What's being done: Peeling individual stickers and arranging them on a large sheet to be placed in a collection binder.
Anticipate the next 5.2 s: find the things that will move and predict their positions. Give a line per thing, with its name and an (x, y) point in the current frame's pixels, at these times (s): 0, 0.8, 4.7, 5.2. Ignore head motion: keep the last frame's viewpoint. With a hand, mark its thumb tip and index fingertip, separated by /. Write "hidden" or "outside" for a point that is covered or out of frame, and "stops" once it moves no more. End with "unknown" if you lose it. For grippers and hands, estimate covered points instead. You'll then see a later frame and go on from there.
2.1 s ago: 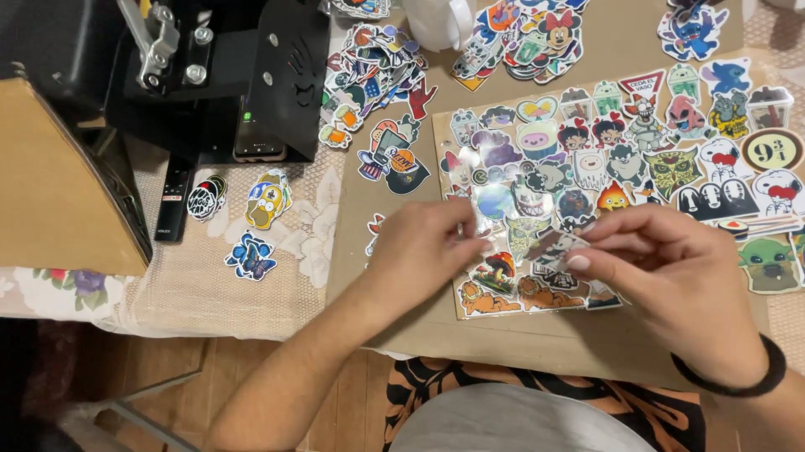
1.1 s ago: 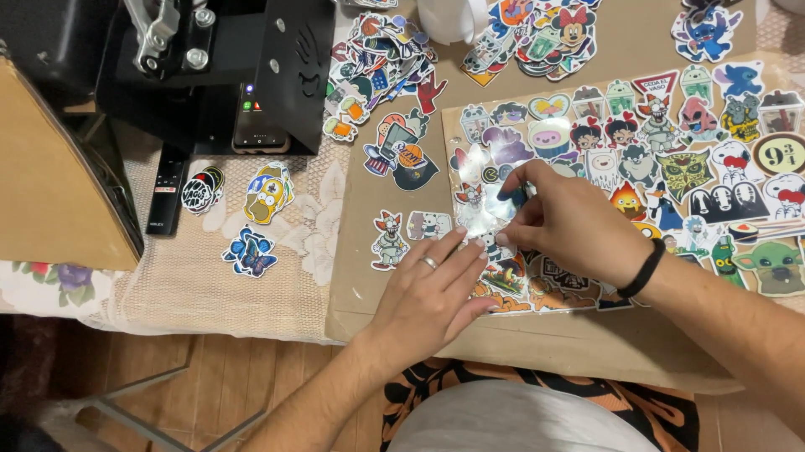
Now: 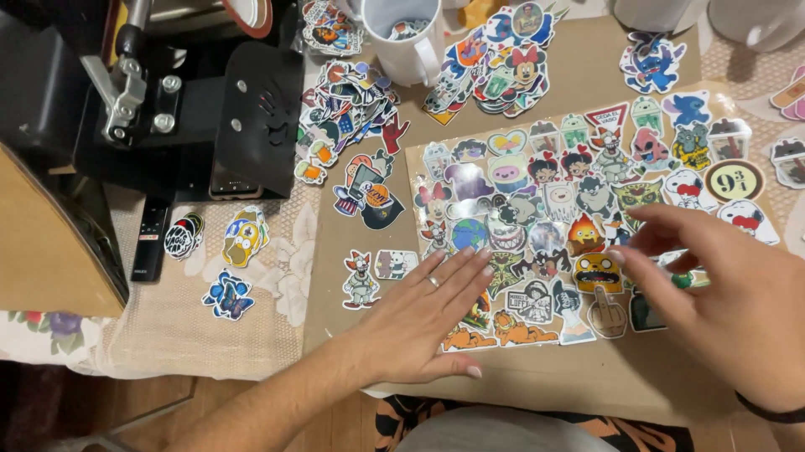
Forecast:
large sheet covered with stickers: (585, 220) (585, 220) hidden (547, 178)
gray cartoon animal sticker: (518, 208) hidden hidden (585, 371)
left hand: (483, 374)/(490, 271) (566, 309)/(566, 225) unknown
right hand: (622, 253)/(634, 213) (557, 302)/(585, 200) (469, 264)/(473, 194) (585, 383)/(581, 371)

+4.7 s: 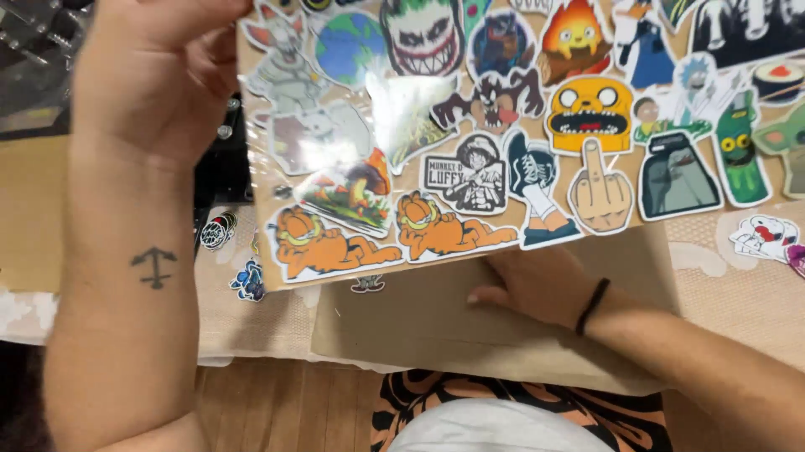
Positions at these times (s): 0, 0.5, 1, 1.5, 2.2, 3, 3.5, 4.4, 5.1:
large sheet covered with stickers: hidden (536, 235) (543, 249) (551, 257) (550, 260) (551, 264) (553, 264) (556, 261) (548, 260)
three bears sticker: hidden (450, 266) (450, 296) (441, 282) (435, 291) stops
gray cartoon animal sticker: hidden (557, 387) (570, 375) (675, 318) (746, 322) (688, 310) (644, 298) (520, 168) hidden
right hand: (471, 301)/(476, 245) (566, 401)/(563, 391) (598, 347)/(599, 375) (668, 337)/(666, 342) (734, 333)/(749, 329) (681, 319)/(694, 312) (646, 296)/(653, 290) (486, 177)/(487, 158) (461, 181)/(457, 172)

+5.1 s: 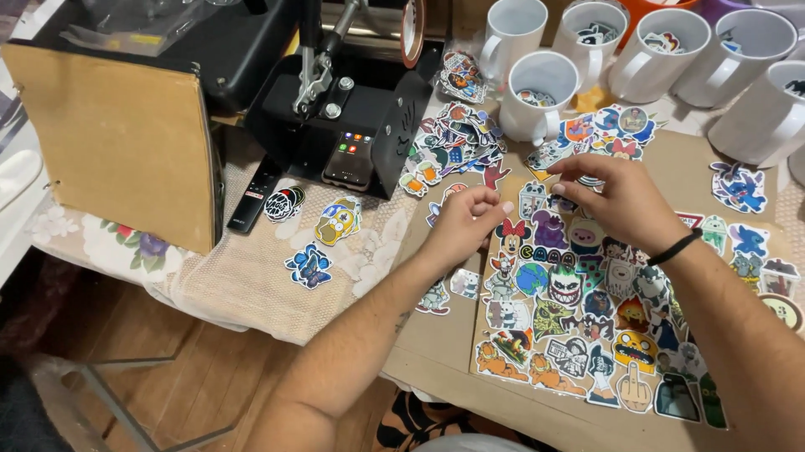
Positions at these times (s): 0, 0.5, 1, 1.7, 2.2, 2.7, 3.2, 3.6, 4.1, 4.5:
large sheet covered with stickers: (635, 301) (633, 307) (630, 308) (629, 293) (613, 243) (628, 258) (658, 320) (648, 333) stops
black and red utility knife: hidden hidden hidden outside outside (743, 21) (688, 188) (577, 255) (559, 252) (555, 250)
left hand: (510, 205)/(505, 207) (513, 212)/(506, 210) (509, 206)/(505, 210) (507, 216)/(504, 205) (494, 221)/(492, 224) (493, 216)/(495, 216) (505, 243)/(508, 214) (501, 254)/(503, 243) stops
right hand: (555, 189)/(551, 176) (553, 187)/(548, 172) (548, 185)/(545, 170) outside outside unknown

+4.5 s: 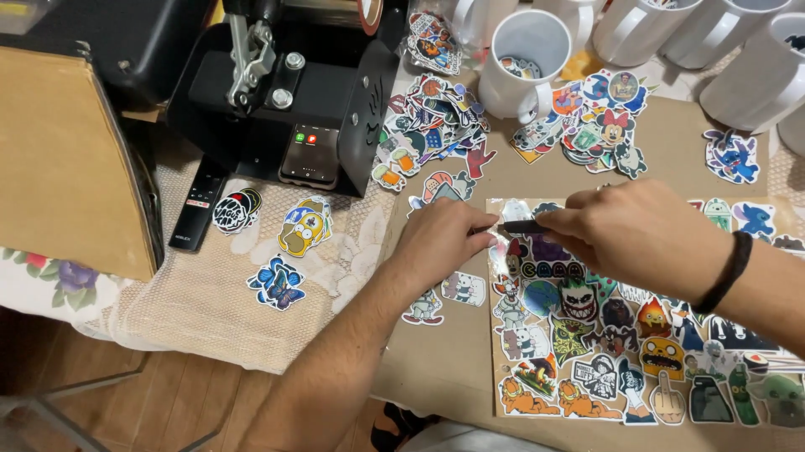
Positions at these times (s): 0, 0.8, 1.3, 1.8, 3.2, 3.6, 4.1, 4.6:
large sheet covered with stickers: (648, 308) (653, 312) (654, 320) (662, 311) (682, 302) (659, 305) stops
black and red utility knife: (553, 227) (555, 236) (569, 248) (592, 239) (599, 229) (566, 248) (563, 248) (574, 260)
left hand: (492, 237)/(497, 220) (494, 240)/(494, 205) (496, 241)/(493, 201) (495, 239)/(493, 196) (504, 223)/(502, 205) (502, 222)/(494, 201) (504, 222)/(506, 201) (503, 218)/(500, 199)
right hand: (551, 238)/(552, 228) (567, 251)/(567, 244) (573, 251)/(567, 244) (594, 250)/(588, 226) (594, 238)/(599, 221) (577, 261)/(576, 253) (578, 260)/(574, 251) (582, 280)/(575, 246)

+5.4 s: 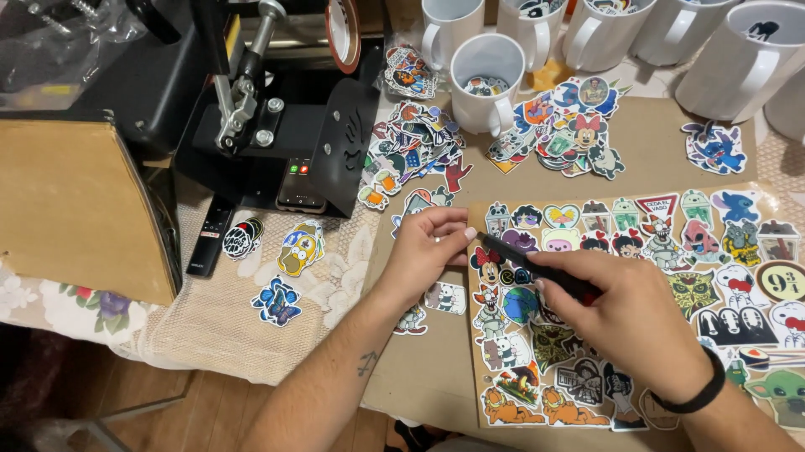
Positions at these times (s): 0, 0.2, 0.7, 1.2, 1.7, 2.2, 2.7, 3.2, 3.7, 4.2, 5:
large sheet covered with stickers: (635, 308) (635, 308) (628, 305) (622, 287) (628, 286) (631, 288) (632, 292) (635, 295) (638, 288) (604, 259) (604, 259)
black and red utility knife: (543, 270) (537, 260) (605, 233) (570, 373) (550, 432) (546, 426) (545, 426) (543, 424) (609, 371) (587, 171) (568, 173)
left hand: (473, 232)/(472, 214) (474, 232)/(474, 214) (500, 286)/(506, 240) (496, 385)/(483, 315) (498, 401)/(500, 369) (494, 398)/(495, 360) (497, 396)/(497, 360) (497, 399)/(498, 360) (503, 394)/(501, 356) (318, 294)/(301, 273) (90, 260)/(68, 270)
right hand: (542, 287)/(532, 259) (553, 283)/(530, 263) (601, 249)/(613, 223) (584, 399)/(580, 373) outside/(576, 443) outside/(570, 434) outside/(568, 432) outside/(567, 439) (642, 401)/(633, 371) (603, 186)/(600, 146) (106, 207)/(148, 193)

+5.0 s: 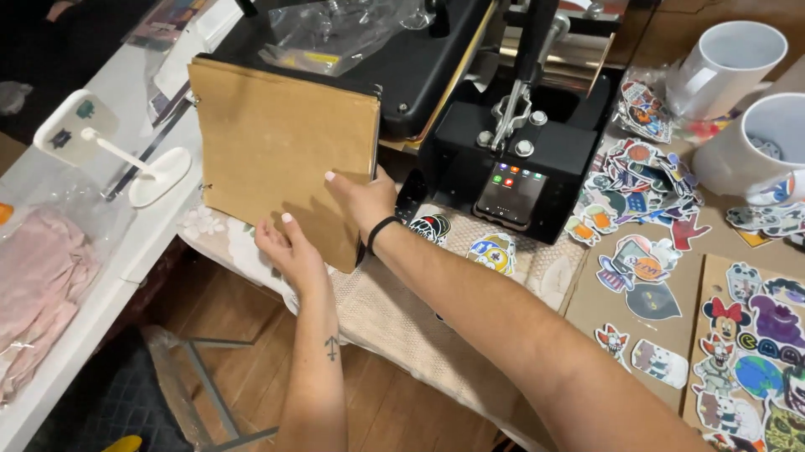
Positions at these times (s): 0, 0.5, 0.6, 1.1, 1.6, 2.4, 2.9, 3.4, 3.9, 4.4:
large sheet covered with stickers: (755, 364) (755, 364) (755, 364) (755, 364) (755, 364) (741, 411) (739, 442) outside outside outside
brown ring binder: (287, 161) (242, 174) (229, 187) outside outside outside (793, 325) outside outside outside
left hand: (289, 218)/(264, 221) (202, 299)/(203, 267) (169, 347)/(170, 279) outside/(526, 378) outside outside unknown
right hand: (323, 176)/(349, 171) (309, 197)/(317, 193) (344, 222)/(345, 206) outside outside outside outside unknown

